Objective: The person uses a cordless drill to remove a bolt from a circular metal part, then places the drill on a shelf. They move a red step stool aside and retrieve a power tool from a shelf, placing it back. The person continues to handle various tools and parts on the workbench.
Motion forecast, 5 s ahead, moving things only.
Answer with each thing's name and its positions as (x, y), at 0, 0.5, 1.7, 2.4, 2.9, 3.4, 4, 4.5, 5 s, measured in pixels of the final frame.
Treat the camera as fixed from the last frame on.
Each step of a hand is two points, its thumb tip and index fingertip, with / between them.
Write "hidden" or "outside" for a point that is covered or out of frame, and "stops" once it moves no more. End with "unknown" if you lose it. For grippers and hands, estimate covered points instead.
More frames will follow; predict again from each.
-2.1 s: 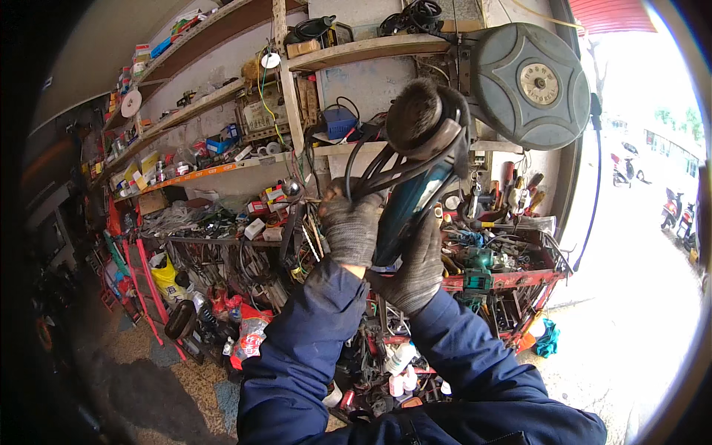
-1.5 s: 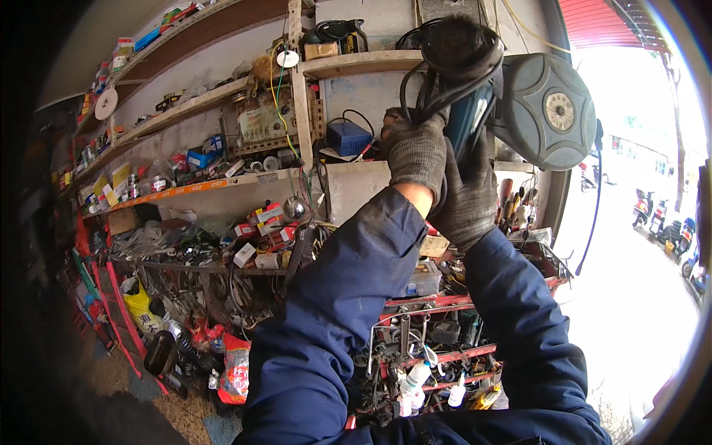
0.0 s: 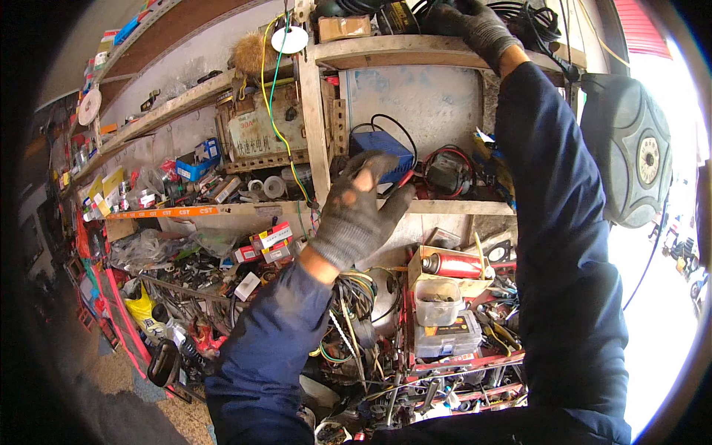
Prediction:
red step ladder: (116, 311) (116, 311) (116, 311) (116, 311) (116, 311) (116, 311) (116, 311) (116, 311) (112, 288)
left hand: (406, 191)/(393, 162) (324, 297)/(313, 272) (337, 434)/(337, 426) outside outside unknown
right hand: (432, 12)/(431, 2) (445, 62)/(475, 27) (450, 416)/(453, 402) outside outside outside (128, 393)/(133, 392) (121, 328)/(128, 328) (119, 266)/(130, 265)

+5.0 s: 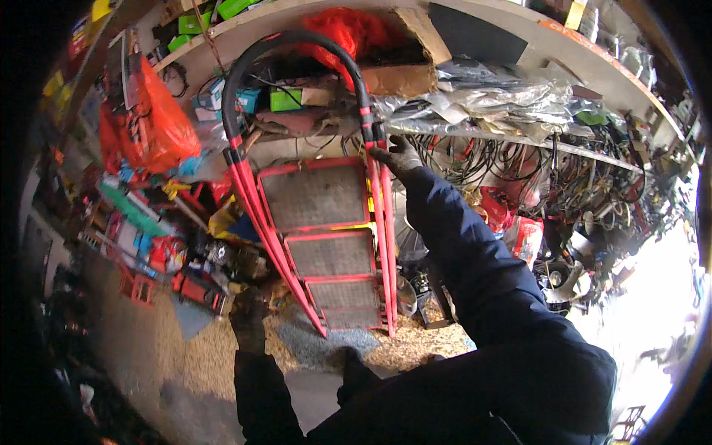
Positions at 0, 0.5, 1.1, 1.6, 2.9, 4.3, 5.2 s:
red step ladder: (323, 217) (335, 241) (271, 257) (361, 326) (599, 403) (642, 327) (632, 321)
left hand: (255, 297)/(250, 290) (220, 195)/(223, 179) (179, 204)/(200, 200) (189, 225)/(218, 214) (687, 293)/(687, 297) (689, 257)/(687, 258) (669, 264)/(664, 261)
right hand: (369, 150)/(389, 140) (361, 205)/(386, 170) (293, 422)/(326, 389) outside/(471, 442) unknown

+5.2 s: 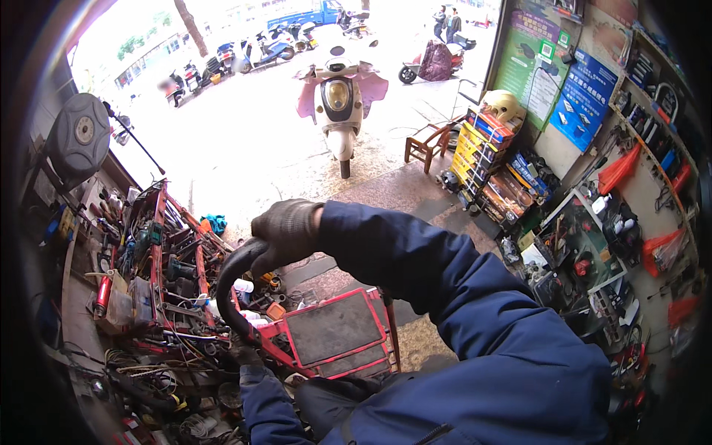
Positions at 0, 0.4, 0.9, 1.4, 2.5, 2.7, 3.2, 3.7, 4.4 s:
red step ladder: (332, 328) (336, 329) (353, 320) (350, 317) (328, 319) stops
left hand: (247, 324)/(243, 326) (252, 320)/(251, 323) (257, 331)/(261, 335) (186, 358)/(186, 357) unknown
right hand: (256, 276)/(271, 251) (264, 275)/(277, 245) (276, 273)/(286, 244) (294, 272)/(296, 246) (314, 281)/(311, 258) (310, 280)/(311, 258) (108, 200)/(121, 192) unknown

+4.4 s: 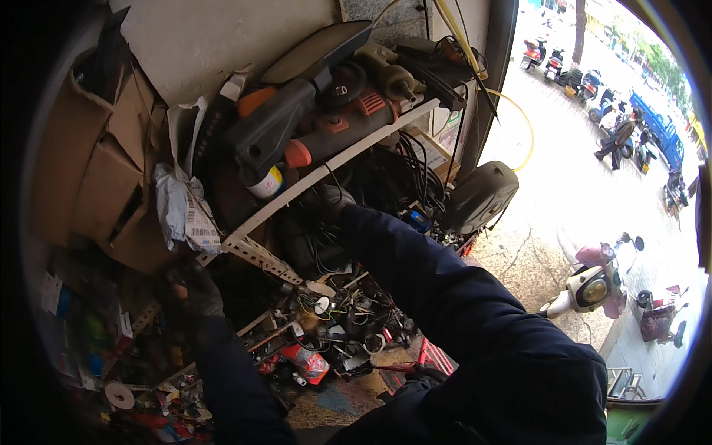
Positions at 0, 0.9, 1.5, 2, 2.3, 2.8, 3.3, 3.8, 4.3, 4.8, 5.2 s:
small black and yellow box: hidden (304, 193) (319, 189) (332, 204) (372, 241) (459, 281) (464, 315) (495, 347) (496, 354) (486, 344) (472, 342)
long black plastic cover: (287, 98) (287, 98) (287, 98) (287, 98) (287, 98) (287, 98) (287, 98) (291, 81) (271, 25) hidden hidden
left hand: (191, 268)/(182, 261) (186, 262)/(175, 263) (185, 263)/(168, 262) (185, 259)/(175, 257) (179, 258)/(169, 257) (235, 286)/(215, 271) (360, 251)/(311, 223) (285, 145)/(227, 108) (240, 54)/(215, 48) unknown
right hand: (306, 200)/(308, 196) (310, 171)/(311, 168) (329, 186)/(345, 165) (344, 210)/(358, 183) (389, 250)/(395, 214) (474, 289)/(476, 251) (479, 322)/(483, 284) (505, 349)/(508, 325) (506, 356)/(513, 333) (497, 346)/(503, 323) (482, 341)/(483, 316)

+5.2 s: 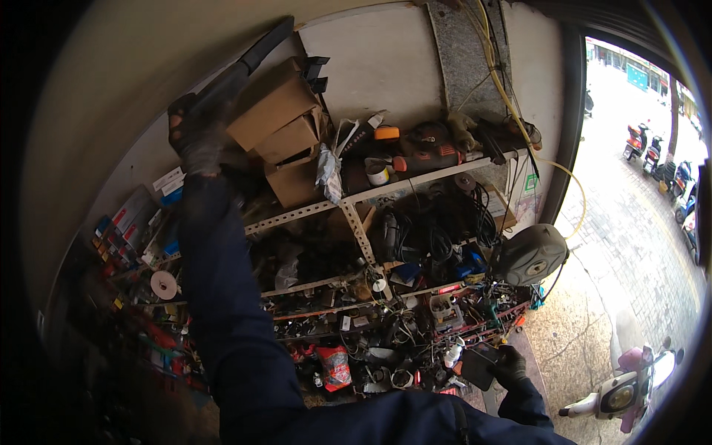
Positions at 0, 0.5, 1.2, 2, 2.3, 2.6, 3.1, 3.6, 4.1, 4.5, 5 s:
small black and yellow box: (479, 366) (488, 372) (477, 365) (481, 371) (478, 372) (477, 373) (479, 366) (495, 322) (504, 173) (471, 91) (422, 102)
long black plastic cover: (236, 76) (266, 76) (196, 151) (224, 147) (236, 168) stops
left hand: (221, 103)/(199, 94) (267, 88)/(236, 78) (189, 153)/(172, 159) (217, 147)/(213, 148) (229, 170)/(219, 166) (222, 170)/(211, 166) (212, 201)/(215, 183) (355, 166)/(344, 161) (364, 173)/(355, 165) (364, 170)/(361, 166) (368, 171)/(361, 168)
right hand: (487, 368)/(498, 347) (495, 376)/(508, 358) (486, 368)/(497, 348) (489, 375)/(501, 356) (484, 377)/(498, 359) (484, 378)/(497, 359) (487, 372)/(498, 353) (499, 332)/(512, 307) (531, 188)/(536, 152) (489, 94)/(487, 67) (437, 110)/(422, 87)

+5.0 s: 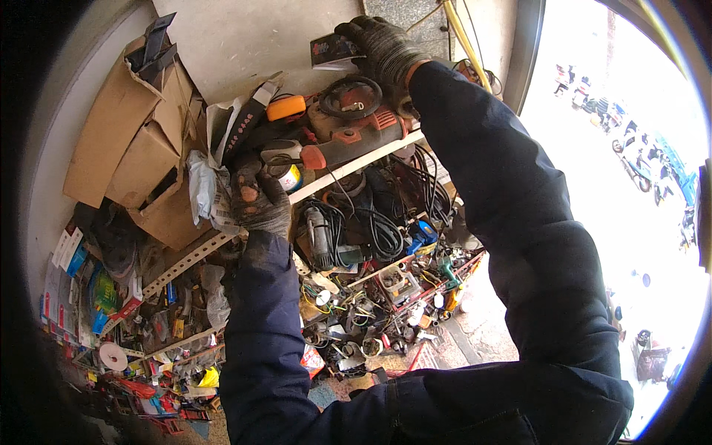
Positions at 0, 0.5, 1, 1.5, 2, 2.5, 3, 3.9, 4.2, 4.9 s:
small black and yellow box: (337, 51) (331, 73) (330, 66) (335, 70) stops
dark metal rail piece: (445, 100) (445, 100) (445, 100) (445, 100) (439, 95) (441, 92) (446, 73) (449, 78) (454, 82) (454, 82)
left hand: (269, 169)/(259, 164) (267, 171)/(257, 165) (267, 170)/(261, 164) (270, 169)/(259, 165) (263, 169)/(259, 165) (262, 170)/(253, 168) (262, 171)/(256, 165) (260, 174)/(253, 170) (255, 176)/(247, 172) (262, 168)/(252, 167)
right hand: (359, 60)/(336, 29) (348, 94)/(339, 56) (368, 76)/(363, 67) (427, 56)/(421, 42) (433, 122)/(445, 107) (440, 108)/(442, 99) (457, 87)/(453, 81) (476, 85)/(469, 86) (465, 104)/(462, 106) (407, 158)/(406, 144)

